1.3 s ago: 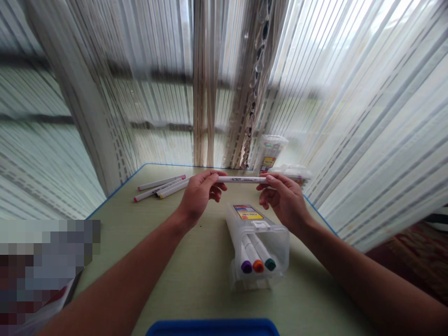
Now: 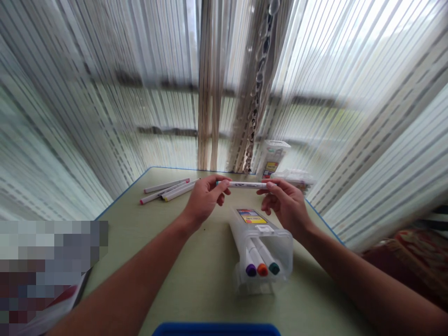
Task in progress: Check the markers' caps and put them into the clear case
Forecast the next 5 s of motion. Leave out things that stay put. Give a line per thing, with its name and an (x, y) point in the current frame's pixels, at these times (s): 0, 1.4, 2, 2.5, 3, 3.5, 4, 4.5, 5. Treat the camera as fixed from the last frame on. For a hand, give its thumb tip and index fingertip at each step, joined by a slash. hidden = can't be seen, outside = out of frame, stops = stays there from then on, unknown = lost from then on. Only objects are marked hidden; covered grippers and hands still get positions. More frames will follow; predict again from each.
left hand: (232, 183)/(233, 182) (234, 183)/(232, 180) (233, 179)/(229, 185) (232, 176)/(227, 190) (234, 184)/(230, 182) (235, 182)/(230, 180) (241, 188)/(235, 179) (238, 183)/(234, 179) (248, 194)/(246, 183)
right hand: (267, 183)/(263, 183) (265, 184)/(264, 182) (266, 184)/(264, 185) (267, 183)/(264, 193) (264, 185)/(262, 185) (263, 186)/(261, 187) (263, 181)/(259, 194) (263, 186)/(260, 186) (259, 188)/(257, 184)

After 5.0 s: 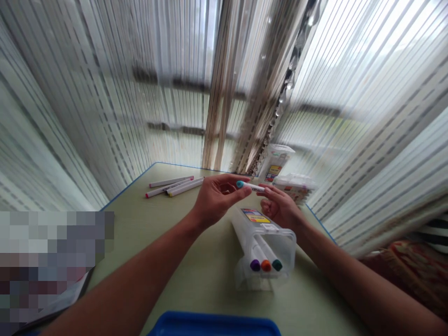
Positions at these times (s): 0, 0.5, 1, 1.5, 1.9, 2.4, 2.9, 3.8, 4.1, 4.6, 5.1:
left hand: (255, 193)/(252, 183) (259, 197)/(257, 185) (239, 190)/(236, 187) (240, 193)/(235, 189) (248, 187)/(240, 181) (251, 189)/(243, 183) (239, 196)/(233, 193) (249, 191)/(240, 185) (251, 193)/(244, 187) (238, 181)/(233, 180) (239, 180)/(235, 182)
right hand: (264, 189)/(261, 186) (264, 189)/(260, 186) (270, 187)/(271, 186) (268, 193)/(267, 188) (265, 191)/(263, 189) (265, 191)/(263, 188) (264, 197)/(264, 190) (267, 191)/(265, 188) (265, 194)/(263, 191) (268, 188)/(265, 187) (271, 182)/(267, 192)

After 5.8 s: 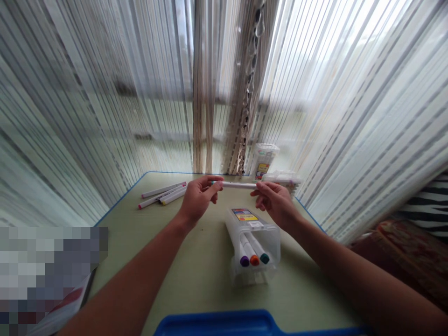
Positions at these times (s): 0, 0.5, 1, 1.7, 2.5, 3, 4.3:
white marker with turquoise caps: (238, 185) (238, 185) (237, 183) (256, 191) (266, 192) (282, 204) (316, 269)
left hand: (227, 184)/(225, 181) (224, 182)/(224, 182) (219, 179)/(220, 178) (228, 183)/(232, 180) (234, 196)/(233, 184) (236, 197)/(237, 191) (239, 198)/(246, 204)
right hand: (257, 183)/(256, 190) (255, 186)/(254, 185) (254, 190)/(253, 181) (288, 209)/(283, 200) (305, 202)/(299, 194) (334, 220)/(331, 211) (379, 332)/(386, 310)

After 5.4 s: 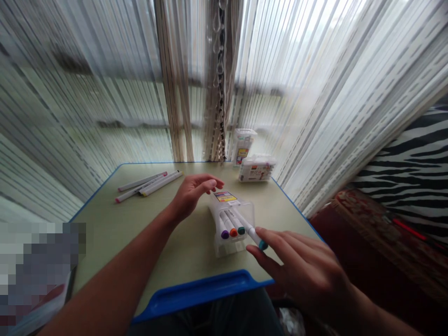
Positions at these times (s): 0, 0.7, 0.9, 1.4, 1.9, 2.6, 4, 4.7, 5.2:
white marker with turquoise caps: (249, 230) (241, 220) stops
white marker with yellow caps: (162, 184) (162, 184) (162, 184) (162, 184) (162, 184) (162, 184) (162, 184) (167, 182) (171, 182)
right hand: (260, 251)/(257, 242) (262, 240)/(248, 233) (263, 240)/(251, 233) (238, 164)/(236, 173) (234, 181)/(238, 194) (233, 183)/(236, 194) (230, 188)/(235, 197) stops

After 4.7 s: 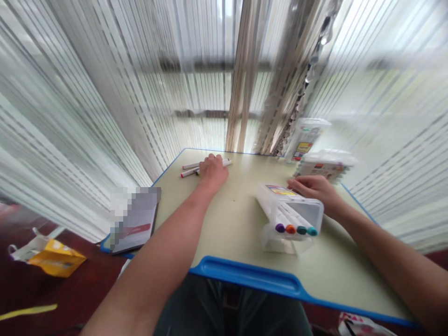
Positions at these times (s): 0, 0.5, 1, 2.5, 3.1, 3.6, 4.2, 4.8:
white marker with yellow caps: (218, 166) (221, 167) (250, 163) (277, 160) (272, 164) stops
left hand: (223, 167)/(221, 162) (222, 168)/(225, 165) (246, 167)/(252, 162) (261, 159)/(265, 159) (264, 160)/(262, 164) (262, 163)/(262, 165) (260, 160)/(261, 161) (259, 161)/(260, 159)
right hand: (284, 182)/(290, 194) (284, 182)/(289, 193) (282, 182)/(288, 194) (299, 158)/(296, 158) (289, 166)/(287, 167) (286, 169)/(287, 165) stops

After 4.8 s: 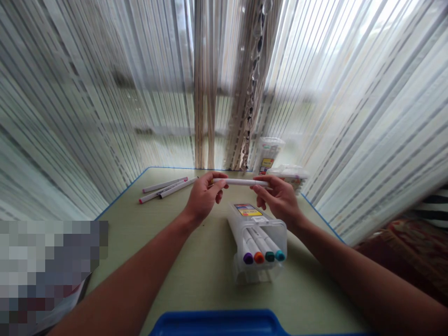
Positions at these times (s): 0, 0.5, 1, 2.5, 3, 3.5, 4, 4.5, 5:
left hand: (226, 182)/(227, 179) (229, 183)/(229, 183) (226, 181)/(228, 183) (232, 183)/(229, 180) (236, 183)/(232, 181) (230, 180)/(230, 179) (225, 176)/(228, 176) (223, 173)/(227, 176) (231, 178)/(229, 180)
right hand: (252, 187)/(254, 182) (252, 188)/(254, 182) (253, 186)/(254, 185) (257, 185)/(256, 181) (257, 182)/(256, 182) (260, 179)/(258, 179) (265, 176)/(259, 176) stops

